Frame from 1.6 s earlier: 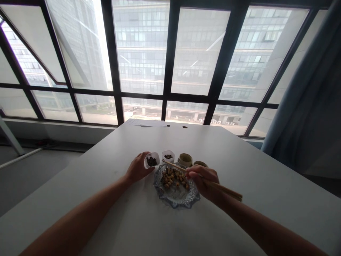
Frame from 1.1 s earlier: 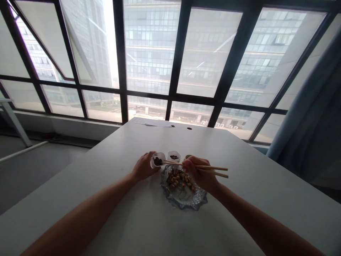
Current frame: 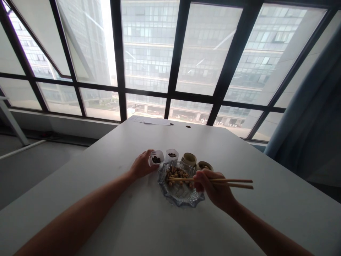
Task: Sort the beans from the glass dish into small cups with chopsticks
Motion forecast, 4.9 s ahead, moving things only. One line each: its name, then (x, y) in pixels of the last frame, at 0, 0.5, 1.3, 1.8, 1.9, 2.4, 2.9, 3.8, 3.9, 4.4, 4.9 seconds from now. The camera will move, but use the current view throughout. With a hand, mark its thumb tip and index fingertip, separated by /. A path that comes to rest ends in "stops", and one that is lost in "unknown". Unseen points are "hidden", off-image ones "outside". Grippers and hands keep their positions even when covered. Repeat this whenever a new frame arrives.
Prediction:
pair of wooden chopsticks: (211, 181) (219, 186) (225, 194) (225, 194) (224, 193) (227, 191) (204, 155) (211, 167) (217, 171) (224, 179) (229, 177)
left hand: (157, 165)/(155, 153) (157, 164)/(153, 150) (167, 155)/(164, 142) (197, 165)/(194, 155) (196, 166)/(193, 156) (175, 160)/(172, 150) (178, 161)/(176, 152) (156, 153)/(153, 149) stops
right hand: (197, 172)/(196, 183) (218, 175)/(211, 183) (221, 182)/(210, 190) (223, 182)/(212, 190) (222, 181)/(211, 191) (224, 179)/(212, 185) (199, 147)/(195, 156) (198, 160)/(201, 174) (202, 165)/(206, 179) (206, 174)/(211, 187) (213, 172)/(216, 185)

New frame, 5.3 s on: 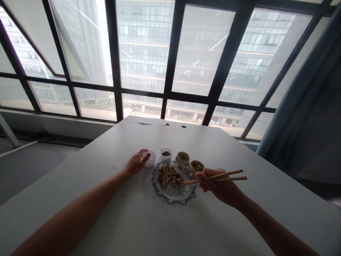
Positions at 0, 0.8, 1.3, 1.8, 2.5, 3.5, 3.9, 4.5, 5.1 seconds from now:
pair of wooden chopsticks: (213, 178) (214, 183) (213, 209) (214, 191) (215, 191) (217, 190) (211, 177) (189, 161) (202, 180)
left hand: (150, 153)/(149, 152) (150, 153)/(148, 152) (151, 155)/(149, 152) (152, 162)/(150, 150) (151, 160)/(148, 147) (161, 158)/(158, 145) (149, 164)/(147, 152) (149, 165)/(148, 153) (149, 165)/(145, 149)
right hand: (197, 175)/(201, 187) (211, 171)/(206, 179) (207, 204)/(198, 204) (213, 179)/(204, 187) (213, 179)/(204, 187) (215, 178)/(205, 186) (206, 165)/(198, 173) (173, 156)/(175, 164) (188, 172)/(191, 185)

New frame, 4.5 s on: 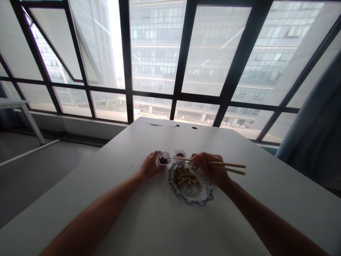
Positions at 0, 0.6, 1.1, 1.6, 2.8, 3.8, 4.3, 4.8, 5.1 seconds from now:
pair of wooden chopsticks: (209, 164) (223, 183) (208, 181) (229, 188) (235, 198) (234, 198) (235, 196) (237, 194) (238, 189)
left hand: (164, 166)/(162, 153) (164, 165)/(159, 149) (164, 165)/(161, 151) (164, 166)/(161, 151) (163, 165)/(162, 151) (165, 163)/(160, 149) (174, 155)/(169, 143) (184, 160)/(181, 145) (180, 159)/(181, 144)
right hand: (193, 158)/(194, 165) (208, 174)/(211, 188) (194, 175)/(196, 183) (222, 178)/(217, 184) (225, 187)/(218, 194) (224, 187)/(217, 194) (224, 186)/(217, 193) (227, 183)/(220, 190) (228, 177)/(220, 183)

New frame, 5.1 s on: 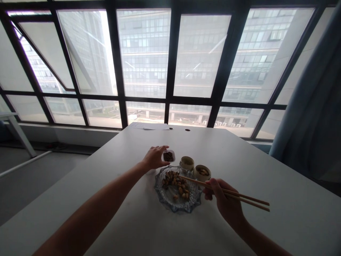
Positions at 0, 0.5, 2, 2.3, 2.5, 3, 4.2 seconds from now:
pair of wooden chopsticks: (223, 191) (194, 161) (219, 186) (223, 186) (218, 193) (209, 200) (202, 203)
left hand: (169, 164)/(169, 148) (168, 164)/(168, 148) (152, 163)/(148, 157) (152, 163)/(149, 157) (152, 163)/(149, 157) (152, 163)/(149, 157) (148, 175)/(138, 163)
right hand: (211, 179)/(206, 185) (185, 153)/(184, 161) (204, 177)/(202, 187) (210, 176)/(207, 187) (207, 182)/(203, 190) (212, 200)/(198, 178) (205, 200)/(202, 192)

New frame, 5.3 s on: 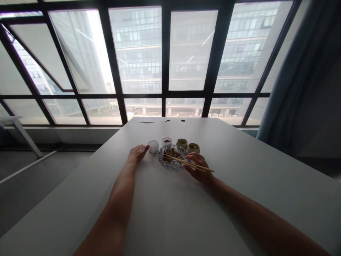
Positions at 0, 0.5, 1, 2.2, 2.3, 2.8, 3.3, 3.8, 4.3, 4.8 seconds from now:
pair of wooden chopsticks: (189, 163) (191, 163) (189, 162) (187, 150) (186, 152) (192, 146) (190, 150) (192, 146) (194, 144) (200, 139)
left hand: (149, 146)/(146, 148) (149, 144)/(147, 148) (150, 145)/(147, 148) (158, 148)/(153, 140) (158, 149)/(153, 141) (159, 150)/(154, 142) (158, 150)/(154, 142) (159, 150)/(154, 142) (156, 150)/(155, 140) (157, 145)/(150, 136)
right hand: (184, 164)/(185, 159) (183, 168)/(190, 146) (183, 162)/(184, 145) (181, 146)/(184, 154) (178, 150)/(182, 157) (185, 142)/(188, 150) (182, 147)/(185, 154) (187, 141)/(187, 148) (189, 138)/(189, 144) (196, 132)/(195, 139)

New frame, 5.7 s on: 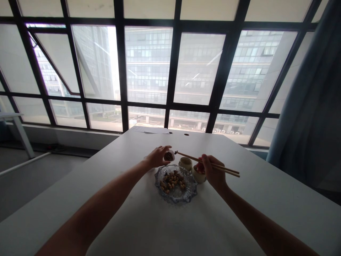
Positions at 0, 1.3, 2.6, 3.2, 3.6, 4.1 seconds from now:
pair of wooden chopsticks: (208, 163) (202, 169) (200, 175) (206, 165) (206, 164) (207, 162)
left hand: (170, 163)/(172, 148) (150, 160)/(147, 154) (153, 166)/(149, 156) stops
right hand: (202, 155)/(199, 161) (195, 160)/(197, 172) (188, 171)/(197, 181) (200, 154)/(199, 164) (200, 154)/(200, 164) (203, 152)/(202, 162)

